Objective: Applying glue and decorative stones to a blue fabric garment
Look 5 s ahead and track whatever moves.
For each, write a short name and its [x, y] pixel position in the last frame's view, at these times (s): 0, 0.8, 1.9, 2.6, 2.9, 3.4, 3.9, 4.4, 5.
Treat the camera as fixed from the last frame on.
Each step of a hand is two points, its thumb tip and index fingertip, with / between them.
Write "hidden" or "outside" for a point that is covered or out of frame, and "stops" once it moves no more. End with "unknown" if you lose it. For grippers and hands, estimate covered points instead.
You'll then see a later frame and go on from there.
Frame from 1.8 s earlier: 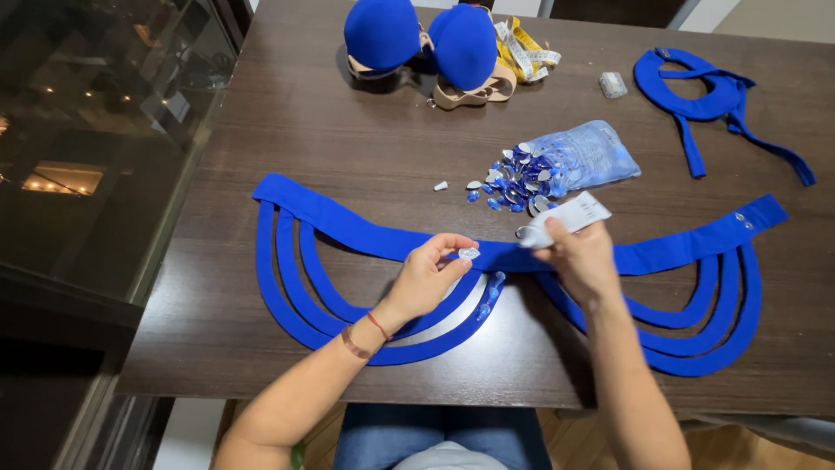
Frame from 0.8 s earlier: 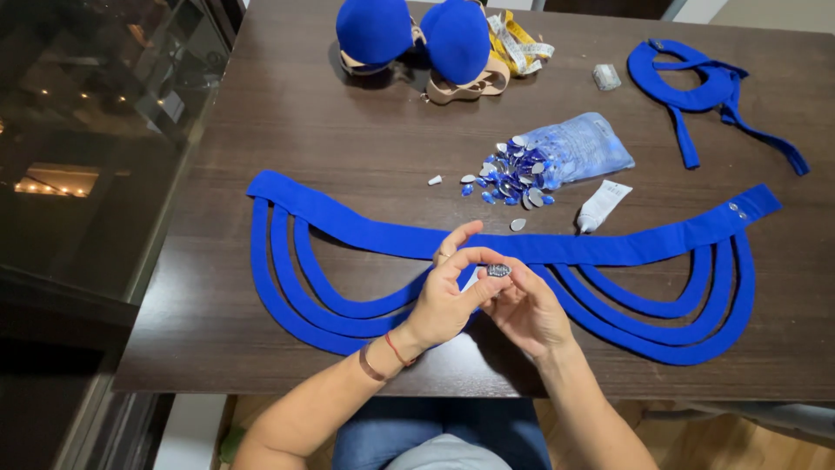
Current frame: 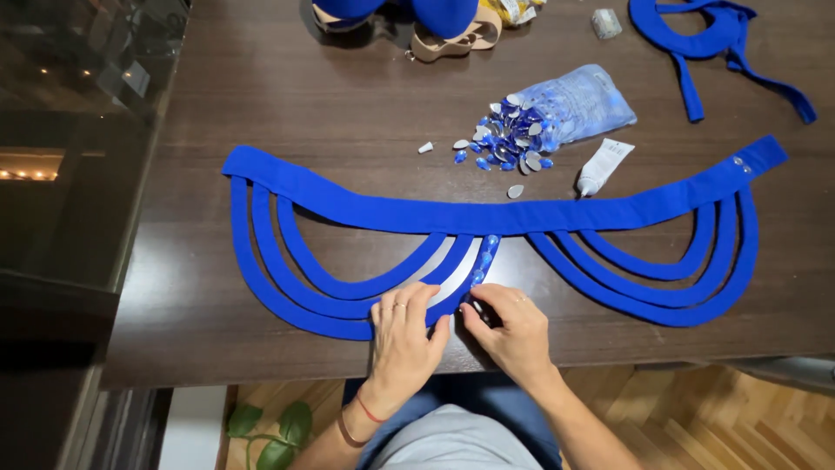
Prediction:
left hand: [442, 316]/[436, 288] [448, 318]/[439, 294] [465, 303]/[453, 301] [458, 321]/[456, 308] [463, 324]/[460, 302] [464, 323]/[461, 302] [464, 324]/[456, 304] stops
right hand: [469, 305]/[473, 293] [465, 306]/[470, 289] [474, 316]/[471, 295] [483, 318]/[472, 298] stops

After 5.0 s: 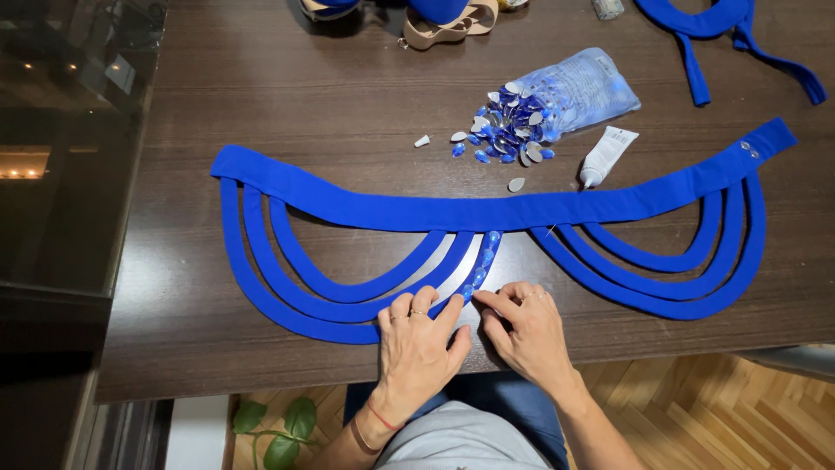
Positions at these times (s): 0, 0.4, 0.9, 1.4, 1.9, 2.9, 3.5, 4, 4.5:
glue tube: [607, 155] [607, 155] [607, 155] [607, 155] [607, 155] [607, 155] [606, 149] [641, 144] [635, 139]
blue fabric belt with loops: [504, 213] [504, 213] [504, 213] [504, 213] [504, 213] [504, 213] [507, 212] [514, 188] [518, 169]
blue teardrop rhinestone: [465, 294] [464, 295] [464, 294] [467, 292] [469, 289] [483, 244] stops
left hand: [466, 327]/[456, 305] [457, 321]/[438, 291] [452, 320]/[438, 293] [464, 328]/[462, 299] [470, 328]/[468, 296] [471, 327]/[460, 290] [476, 298]/[452, 221] [485, 269]/[460, 198] [494, 257]/[467, 190]
right hand: [489, 311]/[477, 293] [481, 317]/[473, 290] [476, 318]/[466, 291] [490, 302]/[482, 272] [488, 304]/[479, 275] [502, 290]/[506, 251] [570, 161]/[623, 142] [619, 149]/[621, 150] [623, 143]/[623, 144]

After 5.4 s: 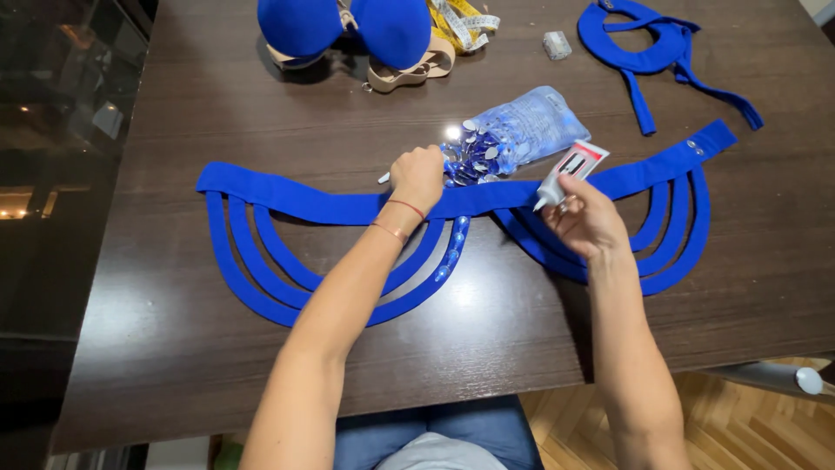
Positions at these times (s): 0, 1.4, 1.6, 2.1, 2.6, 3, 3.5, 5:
glue tube: [570, 174] [505, 269] [499, 310] [492, 320] [526, 317] [524, 330] [522, 342] [527, 351]
blue teardrop rhinestone: hidden [457, 283] [456, 320] [436, 320] stops
left hand: [427, 170]/[428, 162] [453, 286]/[452, 271] [455, 323]/[455, 317] [443, 325]/[439, 318] [446, 337]/[441, 315] stops
right hand: [561, 170]/[557, 182] [511, 262]/[488, 264] [505, 313]/[489, 305] [480, 334]/[468, 323] [488, 324]/[507, 313] [481, 331]/[497, 320] [477, 339]/[492, 330] [484, 340]/[499, 335]

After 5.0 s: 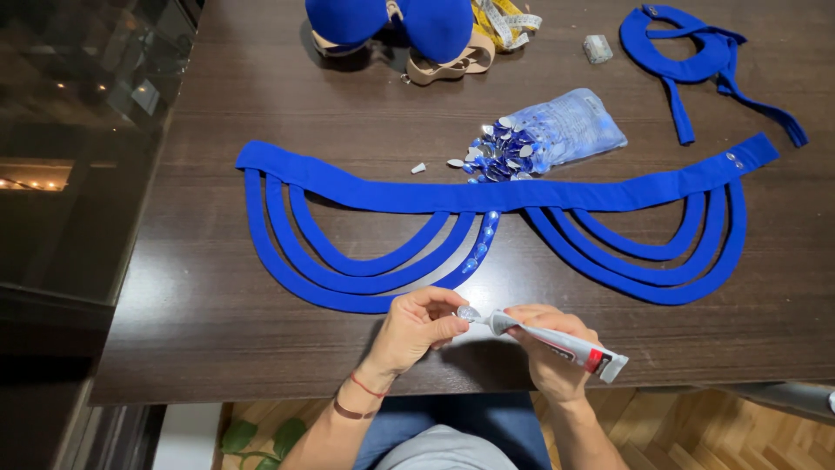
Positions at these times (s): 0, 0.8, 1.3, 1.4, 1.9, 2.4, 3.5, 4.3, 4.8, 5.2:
glue tube: [557, 343] [542, 283] [537, 275] [539, 274] [542, 268] [542, 268] [542, 265] [542, 265] [541, 262] [562, 270]
blue teardrop rhinestone: [467, 313] [460, 313] [444, 289] [447, 282] [456, 274] stops
blue teardrop rhinestone: [455, 162] [455, 162] [455, 162] [455, 162] [455, 162] [455, 162] [455, 162] [455, 162] [445, 177] [437, 189]
left hand: [466, 326]/[464, 307] [464, 324]/[460, 303] [447, 299]/[440, 283] [450, 295]/[444, 280] [457, 281]/[448, 279] [459, 284]/[449, 276] [450, 293]/[442, 276] [451, 290]/[439, 270] [458, 175]/[453, 167] [455, 148]/[455, 151]
right hand: [512, 331]/[529, 326] [518, 289]/[519, 273] [528, 286]/[534, 256] [529, 286]/[536, 257] [536, 278]/[550, 253] [536, 278]/[550, 252] [478, 307]/[461, 280] [497, 293]/[491, 264] [530, 277]/[570, 236] [564, 270]/[581, 242]

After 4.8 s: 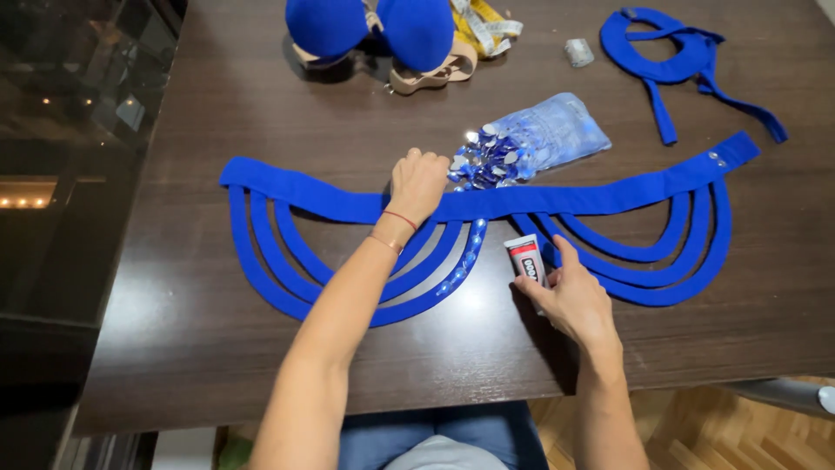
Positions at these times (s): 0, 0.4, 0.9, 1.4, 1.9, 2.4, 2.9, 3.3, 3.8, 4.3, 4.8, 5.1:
glue tube: [528, 268] [550, 274] [574, 253] [552, 254] [557, 255] [554, 266] [536, 304] [527, 311] [532, 308] [531, 314] [533, 317] [547, 314]
blue teardrop rhinestone: [429, 186] [421, 199] [411, 215] [431, 241] [427, 239] [448, 256] [458, 272] stops
left hand: [444, 182]/[439, 174] [439, 156]/[439, 159] [417, 222]/[413, 202] [438, 255]/[433, 235] [433, 246]/[431, 232] [445, 262]/[450, 239] [455, 275]/[461, 256] stops
right hand: [518, 283]/[557, 240] [552, 275]/[568, 246] [570, 257]/[563, 240] [564, 242]/[546, 235] [556, 249]/[552, 239] [528, 259]/[528, 255] [492, 285]/[512, 281] [481, 291]/[504, 288] [485, 284]/[506, 285] [488, 289]/[510, 290] [487, 292]/[509, 294] [495, 290]/[516, 290]

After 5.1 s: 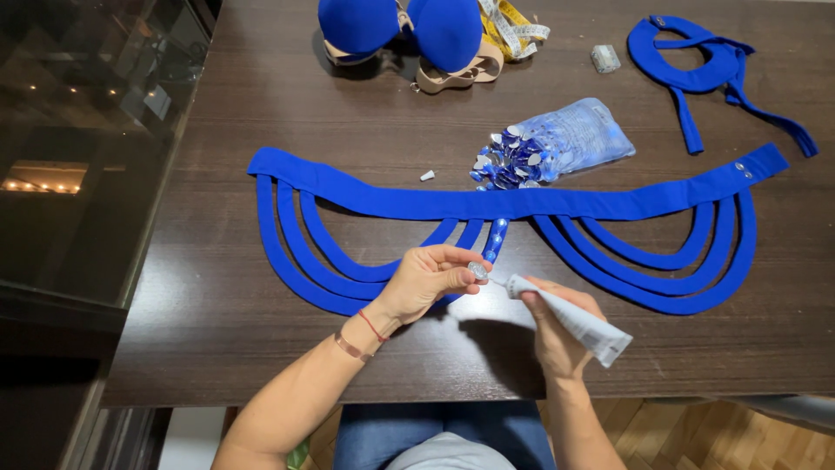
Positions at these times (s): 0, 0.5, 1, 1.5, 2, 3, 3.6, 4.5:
glue tube: [569, 317] [586, 258] [606, 252] [623, 256] [625, 258] [620, 262] stops
blue teardrop rhinestone: [478, 272] [475, 273] [451, 289] [446, 292] hidden hidden hidden [444, 295]
left hand: [474, 274]/[481, 255] [473, 282]/[472, 261] [451, 294]/[455, 284] [448, 301]/[440, 286] [446, 306]/[440, 300] [442, 292]/[442, 289] [471, 334]/[442, 298] [463, 202]/[449, 195]
right hand: [517, 291]/[538, 292] [553, 256]/[574, 235] [573, 260]/[602, 238] [595, 261]/[622, 240] [597, 263]/[625, 243] [593, 267]/[620, 246] stops

